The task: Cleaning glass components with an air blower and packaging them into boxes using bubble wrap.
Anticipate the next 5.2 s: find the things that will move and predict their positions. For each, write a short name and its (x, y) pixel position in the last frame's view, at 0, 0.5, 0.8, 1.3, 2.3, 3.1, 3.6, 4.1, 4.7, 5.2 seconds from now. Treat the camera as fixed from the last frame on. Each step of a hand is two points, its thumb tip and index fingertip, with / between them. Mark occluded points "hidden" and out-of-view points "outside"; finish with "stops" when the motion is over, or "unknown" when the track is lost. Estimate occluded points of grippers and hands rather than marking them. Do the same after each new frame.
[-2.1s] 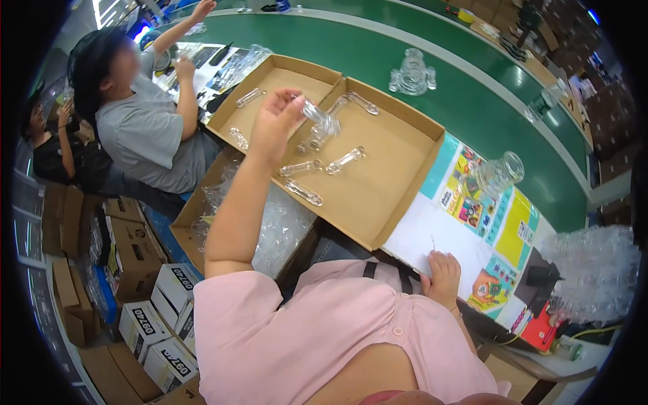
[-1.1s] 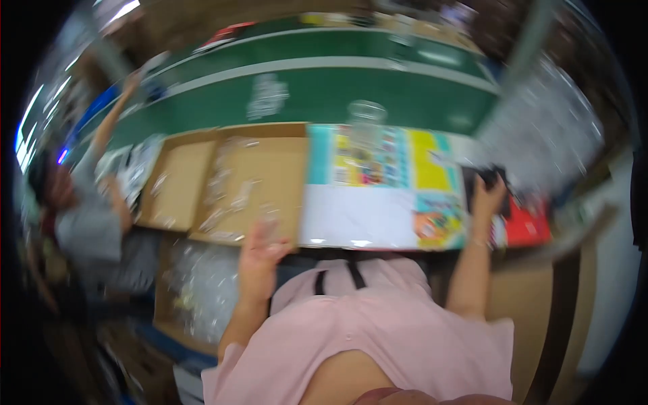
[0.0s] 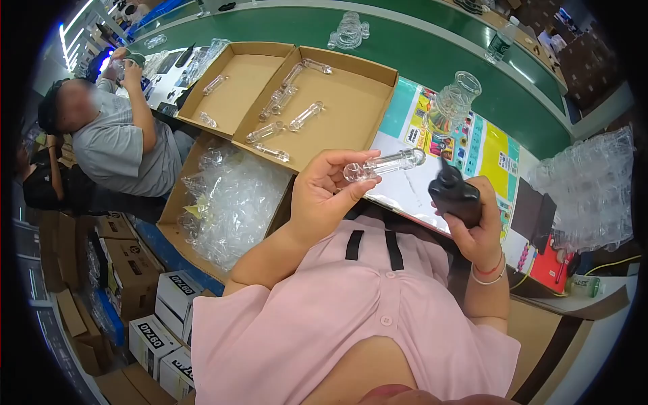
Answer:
clear plastic arm-shaped piece: (385, 165) (407, 179) (405, 179) (404, 180) (398, 186) (382, 205) (391, 207) (385, 199) (405, 167) (414, 125)
black squeeze bottle with nozzle: (455, 195) (530, 160) (495, 194) (479, 221) (483, 222) (462, 279) (441, 288) (457, 276) (488, 171) (497, 185)
left hand: (371, 185)/(365, 157) (388, 204)/(379, 175) (387, 209)/(376, 180) (383, 215)/(373, 187) (380, 208)/(382, 184) (380, 226)/(376, 179) (380, 222)/(374, 181) (378, 214)/(374, 183) (406, 173)/(405, 145) (406, 130)/(406, 109)
right hand: (460, 212)/(467, 181) (559, 182)/(544, 153) (535, 192)/(508, 161) (492, 238)/(491, 186) (492, 231)/(497, 188) (450, 319)/(492, 266) (431, 296)/(459, 286) (449, 314)/(489, 268) (506, 168)/(490, 158) (511, 178)/(494, 171)

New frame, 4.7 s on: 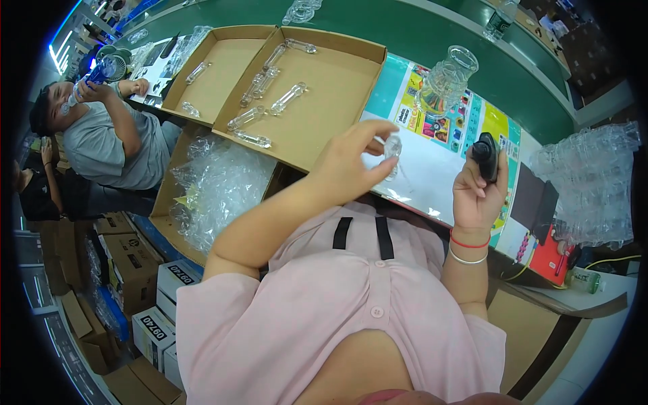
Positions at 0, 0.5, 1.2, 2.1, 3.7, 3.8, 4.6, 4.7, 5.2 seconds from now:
clear plastic arm-shaped piece: (392, 154) (406, 106) (380, 111) stops
black squeeze bottle with nozzle: (486, 158) (495, 173) (475, 158) (504, 192) (473, 264) (473, 267) (481, 284) (487, 277) (462, 294)
clear plastic arm-shaped piece: (289, 98) (289, 98) (300, 99) (400, 162) (398, 170) (400, 170) (391, 215) (390, 217) (403, 217)
left hand: (394, 160)/(392, 129) (397, 111)/(396, 89) (296, 110)/(291, 104) (371, 192)/(346, 158) (371, 194)/(362, 181) (372, 194)/(363, 180) (372, 227)/(353, 185) (371, 228)/(352, 186) (371, 224)/(348, 182)
right hand: (506, 156)/(489, 144) (511, 166)/(493, 158) (490, 153)/(474, 148) (541, 194)/(515, 163) (452, 282)/(494, 239) (447, 281)/(492, 242) (475, 332)/(510, 272) (481, 333)/(513, 263) (452, 331)/(493, 288)

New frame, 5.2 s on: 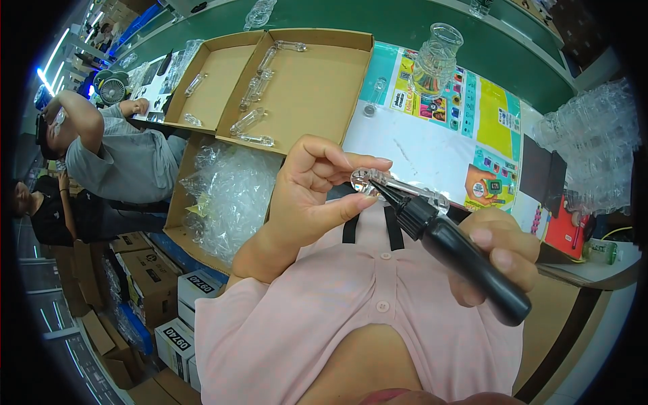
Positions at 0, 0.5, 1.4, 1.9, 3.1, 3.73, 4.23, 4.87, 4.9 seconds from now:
black squeeze bottle with nozzle: (469, 263) (450, 276) (513, 128) (524, 116) stops
clear plastic arm-shaped piece: (399, 189) (388, 167) (385, 148) (400, 157) (468, 157) (490, 149) (444, 169) (413, 155) (411, 154)
clear plastic figure body: (436, 59) (436, 59) (436, 59) (436, 59) (436, 59) (436, 79) (400, 127) (418, 216) (423, 230)
left hand: (370, 202)/(342, 161) (370, 197)/(339, 170) (374, 169)/(356, 153) (385, 140)/(384, 116) (450, 126)/(441, 110) (442, 123)/(422, 69) (401, 199)/(379, 113) (384, 266)/(404, 185) (383, 274)/(405, 197)
right hand: (463, 306)/(501, 254) (435, 319)/(482, 274) (543, 138)/(527, 108) (519, 111)/(526, 105) (485, 147)/(480, 126) (511, 146)/(507, 124) (451, 176)/(458, 140) (438, 210)/(437, 157) (433, 202)/(426, 167)

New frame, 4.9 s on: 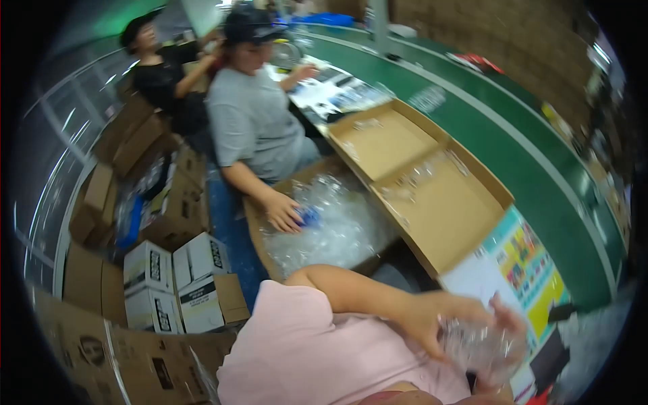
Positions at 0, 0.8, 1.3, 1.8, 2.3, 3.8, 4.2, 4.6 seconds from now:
clear plastic arm-shaped piece: (488, 241) (488, 241) (488, 241) (483, 236) (501, 276) (492, 326) (520, 284) (522, 286)
clear plastic arm-shaped piece: (506, 295) (488, 271) (460, 281) (430, 290) (442, 279) hidden (468, 289) hidden
clear plastic figure body: (480, 344) (468, 255) (449, 280) (449, 266) (469, 249) (483, 307) (503, 262) (506, 290)
left hand: (439, 360)/(489, 318) (459, 293)/(462, 244) (423, 289)/(444, 258) (428, 281)/(436, 253) (450, 253)/(458, 236) (451, 325)/(477, 288) (479, 280)/(487, 240) (470, 305)/(498, 258)
right hand: (493, 331)/(499, 307) (510, 275)/(510, 251) (441, 324)/(441, 291) (485, 237)/(500, 226) (514, 264)/(498, 253) (506, 292)/(478, 280) (514, 293)/(524, 267) (510, 296)/(517, 279)

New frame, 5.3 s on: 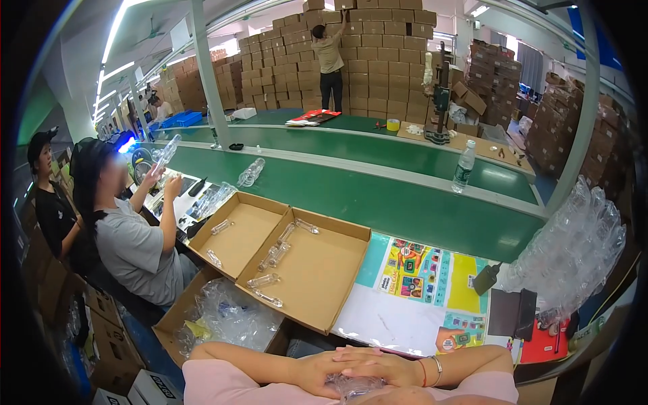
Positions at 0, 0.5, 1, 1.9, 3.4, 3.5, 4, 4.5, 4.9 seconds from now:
clear plastic arm-shaped piece: hidden hidden (378, 290) (423, 212) stops
clear plastic arm-shaped piece: hidden hidden (336, 308) (396, 206) stops
clear plastic figure body: (354, 385) (369, 346) (351, 285) (409, 208) stops
left hand: (344, 399)/(375, 366) (356, 368)/(373, 337) (331, 279)/(347, 272) (354, 311)/(349, 296) (338, 303)/(341, 299) (337, 304)/(341, 297) (331, 301)/(336, 288) (450, 347)/(479, 341) outside
right hand: (368, 397)/(343, 374) (392, 334)/(360, 327) (393, 297)/(381, 297) (398, 291)/(400, 270) (376, 347)/(382, 327) stops

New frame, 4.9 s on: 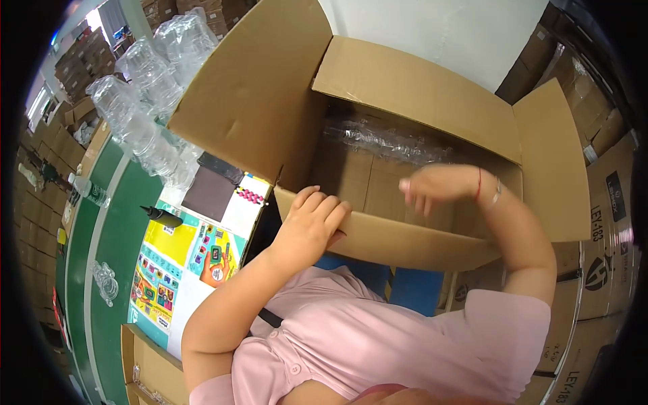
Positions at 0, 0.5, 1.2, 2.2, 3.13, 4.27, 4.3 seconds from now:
bagged stack of clear plastic bodies: (387, 141) (391, 169) (398, 189) (315, 102) (209, 136) (68, 257) (68, 258)
large open cardboard carton: (405, 167) (392, 166) (419, 172) (360, 123) stops
left hand: (340, 240)/(351, 207) (335, 244)/(344, 227) (356, 220)/(344, 159) (331, 141)/(288, 87) (196, 281)/(143, 268) (148, 320)/(158, 302) (148, 319)/(157, 302)
right hand: (408, 186)/(419, 198) (450, 186)/(445, 154) (436, 165)/(417, 137) (356, 142)/(356, 144) (350, 84)/(327, 91) unknown

